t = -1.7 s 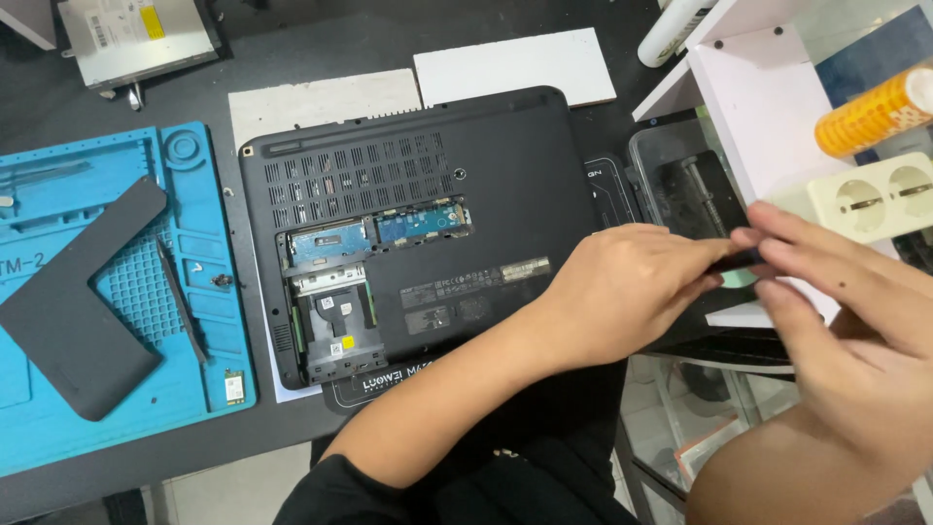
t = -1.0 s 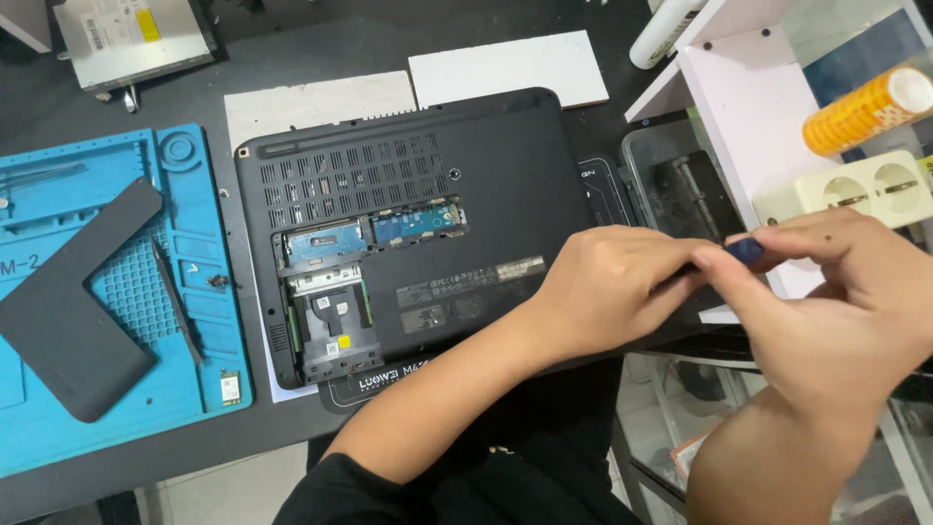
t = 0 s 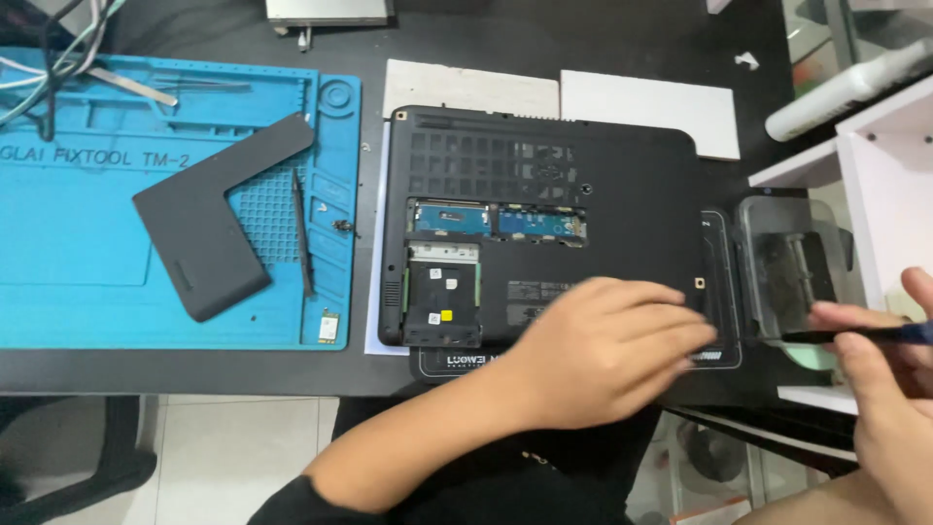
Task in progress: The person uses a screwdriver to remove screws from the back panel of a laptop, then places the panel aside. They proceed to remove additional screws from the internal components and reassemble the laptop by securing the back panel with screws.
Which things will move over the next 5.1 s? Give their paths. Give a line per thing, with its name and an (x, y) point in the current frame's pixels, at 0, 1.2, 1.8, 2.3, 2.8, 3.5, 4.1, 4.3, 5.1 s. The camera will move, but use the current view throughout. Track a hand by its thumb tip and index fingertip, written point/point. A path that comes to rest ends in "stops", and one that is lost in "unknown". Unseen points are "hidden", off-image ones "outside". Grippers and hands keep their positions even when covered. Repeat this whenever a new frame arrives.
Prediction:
black screwdriver with blue cap: (831, 337) (417, 204) (410, 208) (410, 211) (412, 212) (414, 215) (430, 208) (422, 212) (418, 213)
left hand: (676, 359)/(691, 327) (344, 234)/(329, 222) (355, 245)/(337, 234) (353, 245)/(346, 231) (360, 247)/(348, 228) stops
right hand: (852, 336)/(895, 281) (375, 233)/(358, 202) (372, 242)/(362, 220) (374, 243)/(360, 223) (379, 244)/(369, 224) (382, 246)/(368, 223) (396, 225)/(378, 202) (387, 249)/(371, 224) (388, 245)/(371, 223)

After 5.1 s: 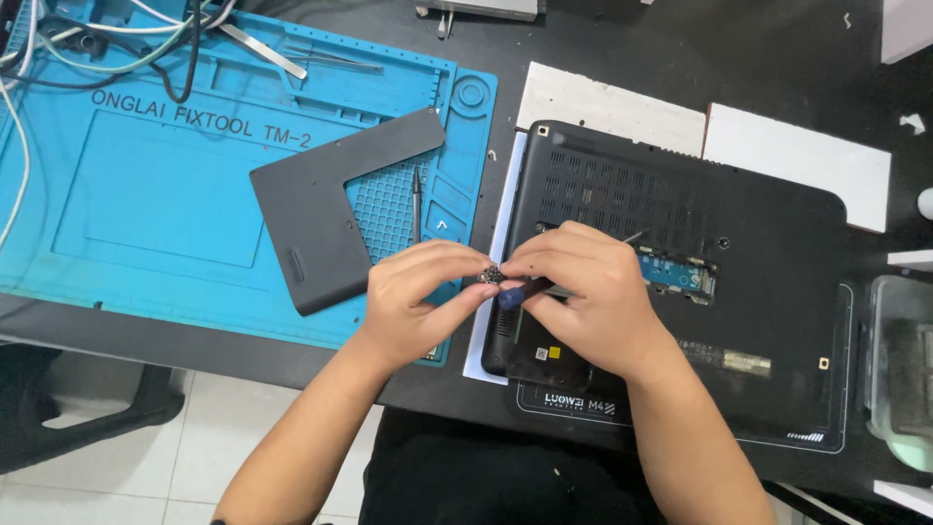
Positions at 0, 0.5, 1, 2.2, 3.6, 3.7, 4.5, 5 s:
black screwdriver with blue cap: (569, 270) (569, 272) (581, 271) (600, 254) (504, 219) (521, 221) (755, 287) (719, 292)
small clump of dark screws: (491, 273) (491, 274) (509, 258) (532, 241) (456, 266) stops
left hand: (493, 288)/(483, 269) (487, 287)/(482, 268) (433, 284)/(441, 228) (313, 232)/(312, 227) (417, 293)/(406, 300) (424, 300)/(417, 306) (547, 272)/(542, 260) (555, 286)/(543, 275)
right hand: (523, 294)/(515, 271) (532, 283)/(513, 266) (533, 270)/(523, 252) (543, 253)/(539, 235) (440, 254)/(447, 234) (459, 252)/(471, 233) (830, 269)/(876, 268) (786, 277)/(829, 279)

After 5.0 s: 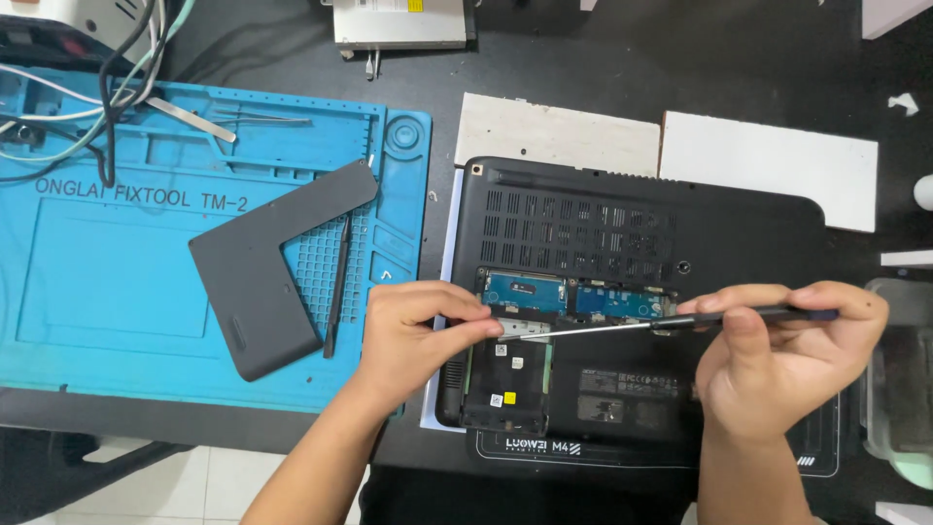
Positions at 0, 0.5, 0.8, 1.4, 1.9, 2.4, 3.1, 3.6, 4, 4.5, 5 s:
black screwdriver with blue cap: (674, 322) (678, 334) (685, 344) (682, 344) (677, 366) (669, 345) (677, 345) (767, 318) (700, 299) (689, 302) (659, 337)
single small black screw: hidden (500, 341) (502, 354) (502, 355) (490, 344) (480, 315) (496, 328) (573, 305) (564, 321) (564, 321) hidden
left hand: (494, 327)/(482, 316) (496, 353)/(480, 344) (497, 371)/(471, 355) (497, 371)/(474, 357) (487, 353)/(467, 341) (465, 320)/(464, 308) (504, 348)/(506, 326) (520, 366)/(522, 314) (533, 387)/(537, 344) (533, 385)/(539, 344) (538, 376)/(543, 335)
right hand: (741, 308)/(795, 305) (748, 326)/(809, 320) (760, 335)/(816, 324) (749, 339)/(807, 328) (753, 385)/(811, 355) (738, 364)/(789, 351) (758, 355)/(785, 336) (868, 313)/(890, 315) (739, 273)/(787, 263) (683, 279)/(743, 261) (640, 338)/(678, 295)

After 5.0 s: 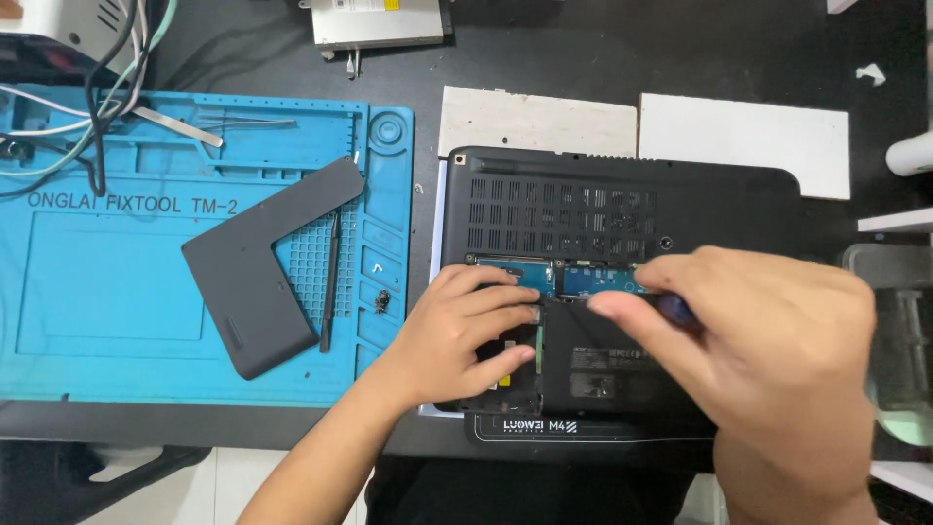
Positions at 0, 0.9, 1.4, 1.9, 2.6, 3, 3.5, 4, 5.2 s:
black screwdriver with blue cap: (634, 302) (661, 296) (656, 299) (663, 311) (642, 292) (594, 302) (669, 266) (525, 349) (584, 290)
small clump of dark screws: (382, 302) (382, 302) (382, 302) (382, 302) hidden hidden (368, 295) (442, 336) (499, 294)
left hand: (527, 357)/(529, 317) (652, 319)/(658, 283) (652, 330)/(648, 287) (640, 332)/(642, 293) (639, 324)/(638, 286) (430, 271)/(423, 224) (368, 308)/(360, 295) (431, 359)/(425, 332) (496, 322)/(482, 289)
right hand: (616, 305)/(649, 261) (642, 296)/(684, 255) (648, 301)/(699, 250) (640, 330)/(681, 282) (642, 306)/(650, 276) (584, 314)/(581, 286) (631, 274)/(628, 247) (474, 341)/(466, 303) (512, 305)/(507, 272)

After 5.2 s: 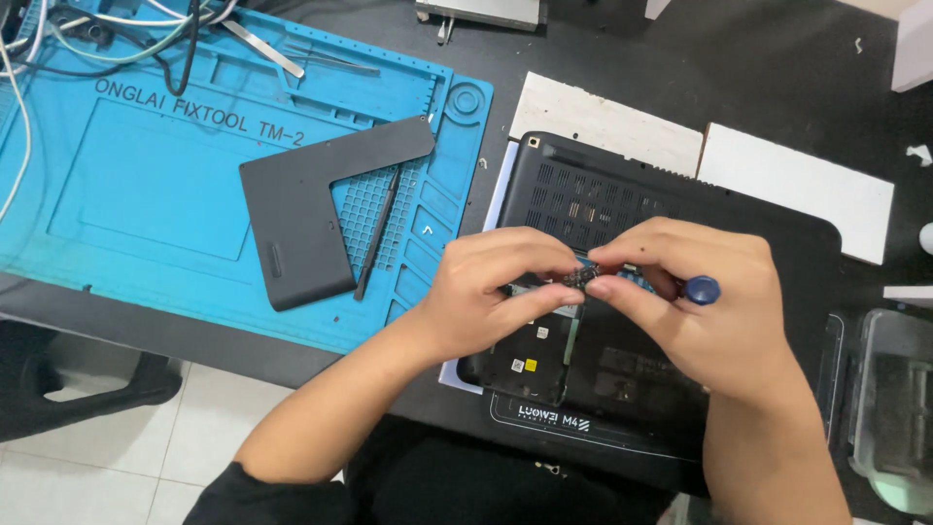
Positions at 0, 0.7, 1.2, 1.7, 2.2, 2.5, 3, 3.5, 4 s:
black screwdriver with blue cap: (678, 286) (661, 274) (671, 300) (649, 322) (655, 278) (638, 287) (627, 328) (846, 316) outside
small clump of dark screws: (579, 276) (570, 268) (567, 276) (564, 274) (572, 279) (562, 274) (560, 292) (513, 242) hidden
left hand: (576, 301)/(569, 266) (566, 281)/(566, 257) (562, 284)/(561, 262) (568, 286)/(558, 263) (575, 296)/(569, 265) (564, 285)/(567, 257) (561, 302)/(555, 287) (509, 248)/(501, 242) (477, 232)/(463, 214)
right hand: (595, 288)/(601, 254) (583, 276)/(591, 248) (588, 284)/(593, 258) (576, 292)/(582, 266) (584, 291)/(584, 268) (582, 284)/(579, 259) (587, 292)/(579, 274) (738, 303)/(736, 290) outside

